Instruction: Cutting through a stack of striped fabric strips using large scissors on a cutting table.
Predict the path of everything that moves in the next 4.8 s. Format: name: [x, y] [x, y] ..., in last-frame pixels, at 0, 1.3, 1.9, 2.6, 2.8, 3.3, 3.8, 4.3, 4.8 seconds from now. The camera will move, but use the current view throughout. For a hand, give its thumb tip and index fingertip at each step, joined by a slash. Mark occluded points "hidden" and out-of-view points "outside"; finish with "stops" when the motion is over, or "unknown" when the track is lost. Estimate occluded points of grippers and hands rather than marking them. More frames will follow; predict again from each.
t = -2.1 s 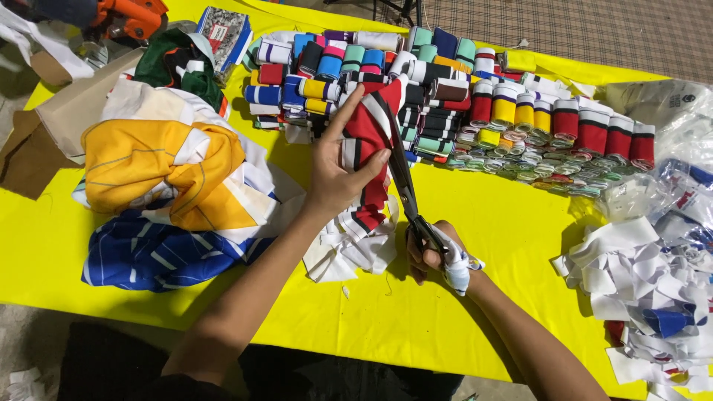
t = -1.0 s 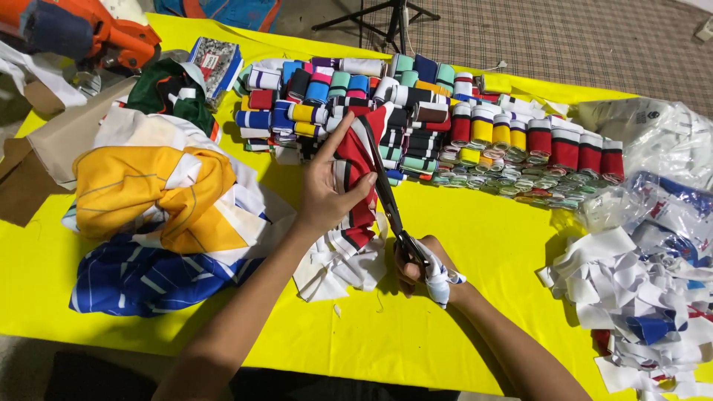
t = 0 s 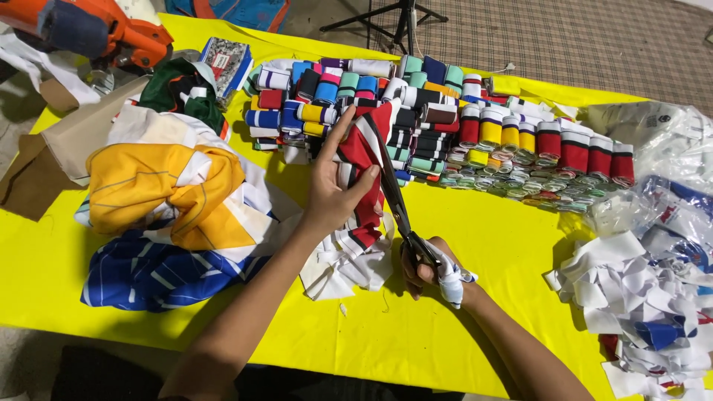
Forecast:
left hand: [377, 169]/[350, 105] [364, 156]/[331, 106] [374, 162]/[353, 113] [384, 177]/[361, 113] [385, 179]/[362, 115] [385, 178]/[361, 113] [383, 174]/[357, 106] [384, 181]/[362, 114] [391, 187]/[369, 115]

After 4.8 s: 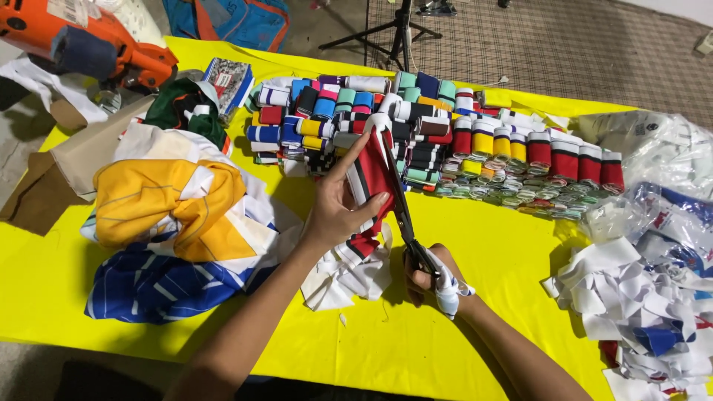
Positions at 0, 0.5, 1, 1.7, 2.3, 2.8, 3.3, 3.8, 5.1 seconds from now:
left hand: [387, 195]/[365, 128] [386, 198]/[366, 130] [366, 172]/[338, 128] [382, 189]/[360, 135] [386, 189]/[362, 131] [389, 193]/[366, 134] [391, 196]/[368, 134] [394, 202]/[371, 139] [395, 201]/[369, 137]

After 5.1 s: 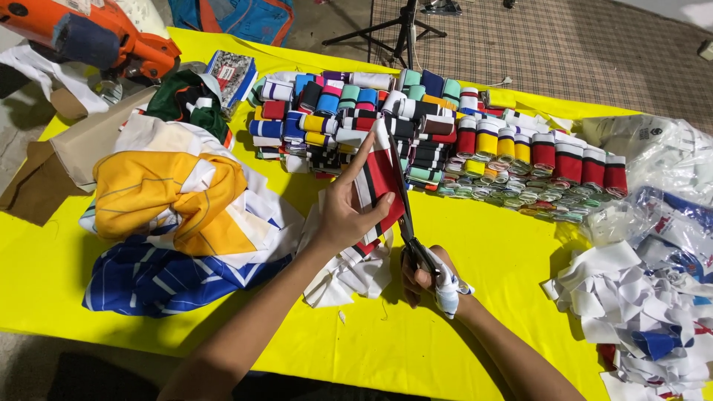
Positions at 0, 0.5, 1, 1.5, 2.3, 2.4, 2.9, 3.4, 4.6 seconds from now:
red, black and white striped fabric strip: [379, 184] [381, 185] [386, 187] [386, 188] [357, 206] [353, 204] [352, 202] [352, 203] [346, 210]
left hand: [397, 200]/[374, 133] [398, 204]/[375, 137] [399, 206]/[379, 138] [398, 204]/[379, 137] [345, 163]/[345, 150] [342, 165]/[338, 146] [339, 173]/[337, 147] [339, 174]/[333, 157] [352, 212]/[361, 164]
right hand: [411, 275]/[410, 276] [413, 272]/[409, 275] [415, 270]/[411, 269] [415, 267]/[411, 273] [416, 258]/[426, 287] [409, 262]/[428, 292] [411, 267]/[422, 289] [421, 275]/[417, 288] [426, 289]/[449, 295]

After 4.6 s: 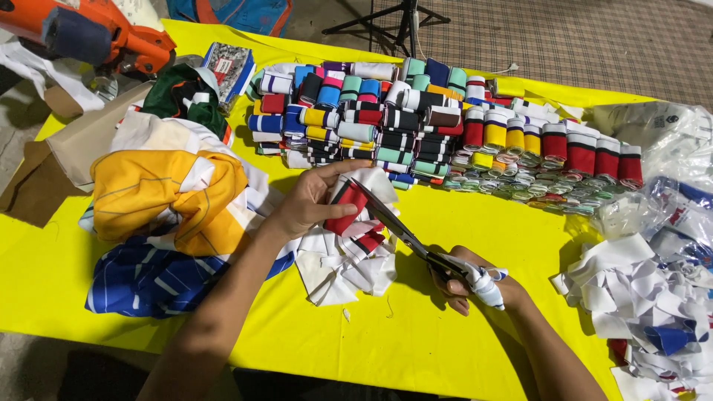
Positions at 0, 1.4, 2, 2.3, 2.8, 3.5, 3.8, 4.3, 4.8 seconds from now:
red, black and white striped fabric strip: [351, 212] [358, 220] [359, 220] [358, 220] [361, 220] stops
left hand: [357, 214]/[366, 163] [364, 236]/[377, 166] [368, 237]/[381, 164] [369, 235]/[380, 161] [373, 237]/[378, 155] [373, 240]/[380, 157] stops
right hand: [436, 292]/[459, 297] [440, 286]/[440, 299] [435, 283]/[449, 302] stops

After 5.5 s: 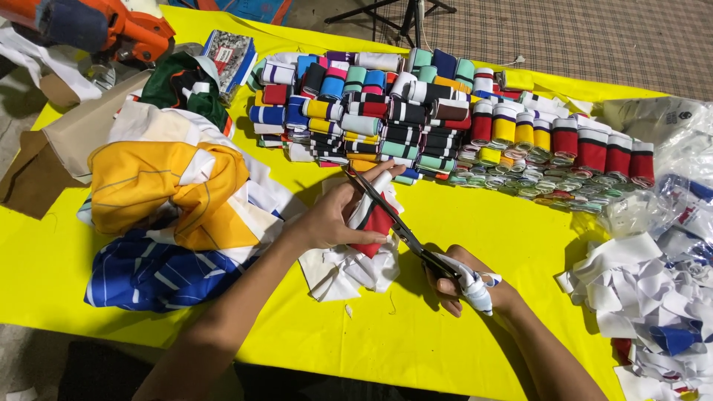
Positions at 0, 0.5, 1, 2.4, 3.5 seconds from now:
large black scissors with cloth-wrapped handle: [414, 244] [416, 242] [441, 220] [432, 248] [432, 248]
red, black and white striped fabric strip: [373, 225] [373, 233] [370, 214] [404, 230] [395, 241]
left hand: [384, 245]/[394, 164] [390, 248]/[400, 165] [346, 170]/[335, 129] [422, 277]/[432, 239] [346, 228]/[341, 219]
right hand: [431, 283]/[448, 305] [429, 282]/[455, 308] [445, 265]/[464, 262] [444, 281]/[446, 251] [436, 256]/[431, 251]

